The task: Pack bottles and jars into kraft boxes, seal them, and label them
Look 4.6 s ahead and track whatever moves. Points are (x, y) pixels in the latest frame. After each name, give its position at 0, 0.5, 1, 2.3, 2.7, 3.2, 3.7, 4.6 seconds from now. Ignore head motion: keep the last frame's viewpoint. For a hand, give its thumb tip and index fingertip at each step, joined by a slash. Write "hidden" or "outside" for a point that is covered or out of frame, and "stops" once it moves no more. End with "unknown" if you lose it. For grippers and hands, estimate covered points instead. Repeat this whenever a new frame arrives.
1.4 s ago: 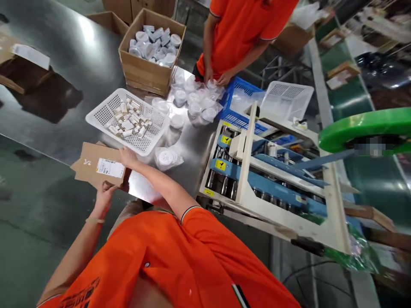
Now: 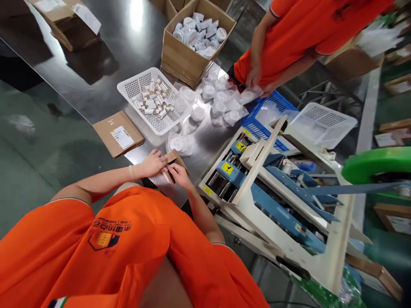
small labelled kraft box: (173, 163) (170, 161) (168, 157) (175, 153) (175, 152) (177, 150) (180, 154) (175, 155)
small white gold-capped bottle: hidden hidden hidden (168, 107) (176, 116) (177, 156) (178, 157) hidden
left hand: (166, 170)/(164, 167) (174, 161)/(166, 143) (161, 166)/(161, 149) (173, 169)/(176, 165) (173, 169)/(173, 166) (171, 165)/(169, 164) (173, 165)/(176, 161) (167, 150)/(168, 146)
right hand: (168, 166)/(168, 172) (164, 173)/(176, 158) (180, 145)/(184, 141) (168, 118)/(166, 119) (176, 121)/(173, 115) (182, 160)/(179, 159) (191, 157)/(188, 156) (178, 161)/(176, 152)

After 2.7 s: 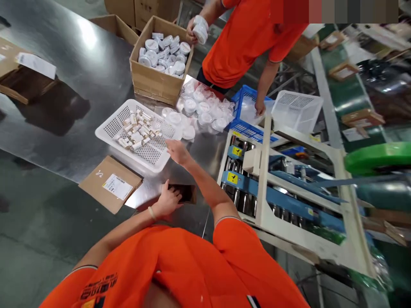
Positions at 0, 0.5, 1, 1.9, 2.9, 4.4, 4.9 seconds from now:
small labelled kraft box: (110, 184) (110, 184) (110, 184) (110, 184) (110, 184) (109, 183) (176, 198)
small white gold-capped bottle: (168, 147) (182, 191) (183, 189) hidden hidden hidden hidden
left hand: (182, 204)/(180, 200) (178, 201)/(176, 198) (181, 201)/(182, 193) (171, 188)/(169, 179) (229, 181)/(237, 168) (122, 197)/(115, 197) (165, 197)/(163, 191)
right hand: (169, 152)/(164, 147) (189, 194)/(185, 193) (196, 186)/(193, 185) (184, 193)/(179, 184) (198, 189)/(197, 188) (124, 174)/(123, 163) (185, 194)/(185, 195)

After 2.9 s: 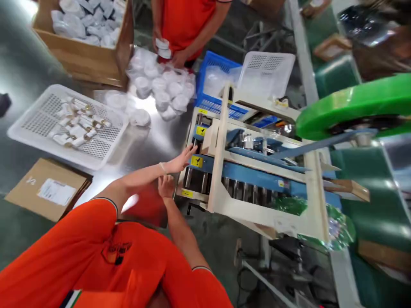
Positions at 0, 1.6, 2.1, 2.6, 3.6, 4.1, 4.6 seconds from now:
small labelled kraft box: (48, 190) (44, 190) (121, 195) (138, 194) (130, 191) (130, 183) (135, 186)
left hand: (188, 166)/(195, 150) (60, 204)/(52, 205) (99, 198)/(102, 190) unknown
right hand: (162, 179)/(163, 177) (61, 178)/(60, 165) (131, 188)/(134, 190) (125, 215)/(120, 208) (133, 208)/(132, 186) (140, 157)/(140, 159) (136, 118)/(140, 114)

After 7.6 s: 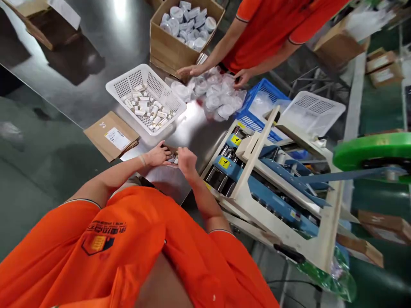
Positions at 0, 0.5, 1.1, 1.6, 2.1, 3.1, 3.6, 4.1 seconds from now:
small labelled kraft box: (171, 157) (170, 157) (167, 156) (207, 153) (233, 147) hidden hidden hidden
small labelled kraft box: (112, 135) (112, 135) (112, 135) (112, 135) (112, 135) (110, 134) (119, 131) (159, 163)
left hand: (170, 163)/(170, 161) (165, 156)/(167, 150) (166, 153)/(165, 145) (200, 159)/(200, 142) (229, 154)/(233, 139) unknown
right hand: (181, 153)/(179, 153) (175, 164)/(171, 162) (176, 160)/(172, 151) (187, 170)/(187, 170) (184, 170)/(186, 171) (119, 135)/(121, 124) (142, 140)/(140, 135) (172, 168)/(169, 160)

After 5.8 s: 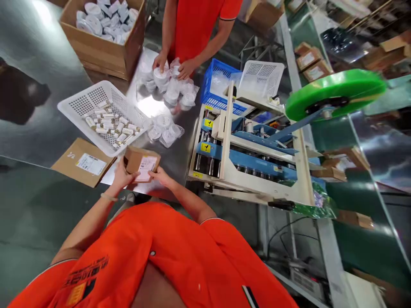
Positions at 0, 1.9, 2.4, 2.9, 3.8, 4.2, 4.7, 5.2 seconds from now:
small labelled kraft box: (141, 163) (153, 164) (152, 166) (146, 165) (150, 166) (148, 166) (154, 165) (153, 165)
left hand: (143, 170)/(128, 154) (160, 172)/(159, 171) (159, 174)/(155, 173) (154, 170)/(153, 171) (147, 166)/(144, 156) (143, 157)/(143, 151) (147, 174)/(146, 156) (148, 173)/(145, 155)
right hand: (150, 168)/(150, 163) (117, 144)/(115, 146) (160, 166)/(160, 168) (159, 158)/(158, 158) (158, 170)/(158, 172) (156, 164)/(158, 152) (159, 165)/(157, 157) (160, 165)/(157, 156)

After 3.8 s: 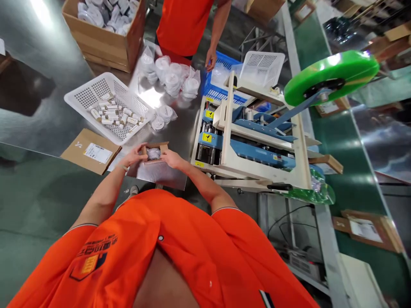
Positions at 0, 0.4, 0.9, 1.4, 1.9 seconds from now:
left hand: (151, 154)/(148, 146) (147, 145)/(147, 140) (151, 163)/(149, 145) stops
right hand: (162, 158)/(162, 161) (160, 153)/(161, 141) (163, 154)/(160, 146) (163, 154)/(160, 146) (171, 159)/(178, 149)

